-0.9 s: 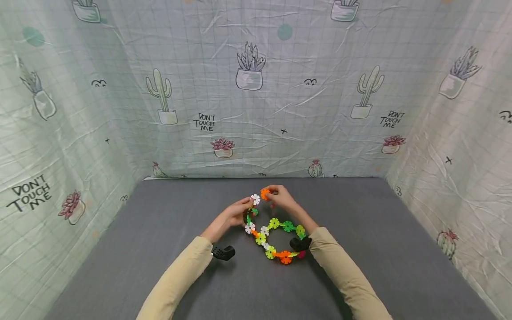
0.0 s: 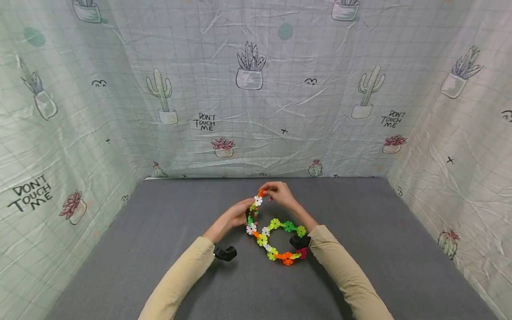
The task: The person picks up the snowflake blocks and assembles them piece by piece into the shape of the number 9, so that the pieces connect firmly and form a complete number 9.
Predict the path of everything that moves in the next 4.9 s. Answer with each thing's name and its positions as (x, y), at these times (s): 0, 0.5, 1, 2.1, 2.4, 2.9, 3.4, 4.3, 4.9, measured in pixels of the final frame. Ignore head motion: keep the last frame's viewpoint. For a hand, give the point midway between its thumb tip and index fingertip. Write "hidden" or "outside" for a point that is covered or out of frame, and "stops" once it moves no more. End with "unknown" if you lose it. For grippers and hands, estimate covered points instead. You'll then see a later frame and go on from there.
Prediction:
orange snowflake block: (261, 194) (260, 197) (258, 197) (257, 196) (257, 196) (257, 197) (257, 197) (259, 200) (277, 196)
green snowflake block: (255, 212) (255, 212) (255, 212) (266, 195) (265, 189) (263, 189) (261, 191) (262, 195) (283, 195)
left hand: (253, 199) (255, 201) (252, 203) (252, 198) (254, 197) (255, 198) (255, 197) (256, 201) (249, 220)
right hand: (260, 191) (259, 195) (257, 203) (264, 193) (264, 187) (263, 186) (260, 189) (260, 193) (282, 192)

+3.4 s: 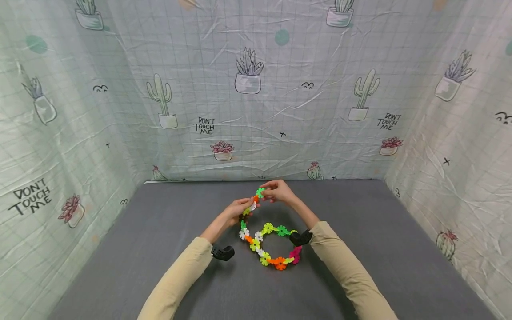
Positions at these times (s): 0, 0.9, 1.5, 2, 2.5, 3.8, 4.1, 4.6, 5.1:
multicolored snowflake block assembly: (265, 237) (265, 237) (266, 229) (258, 225) (257, 226) (257, 220) (259, 219) stops
orange snowflake block: (256, 199) (258, 202) (276, 198) (290, 206) (294, 225) (258, 238) (253, 238) (254, 254) (257, 251)
green snowflake block: (260, 193) (261, 197) (282, 197) (296, 209) (299, 231) (250, 241) (245, 240) (246, 257) (249, 255)
left hand: (254, 200) (256, 203) (249, 222) (234, 220) (227, 219) (231, 204) (244, 215) (247, 221) (247, 220)
right hand: (259, 191) (259, 195) (280, 194) (292, 203) (293, 225) (272, 239) (271, 236) (270, 242) (266, 229)

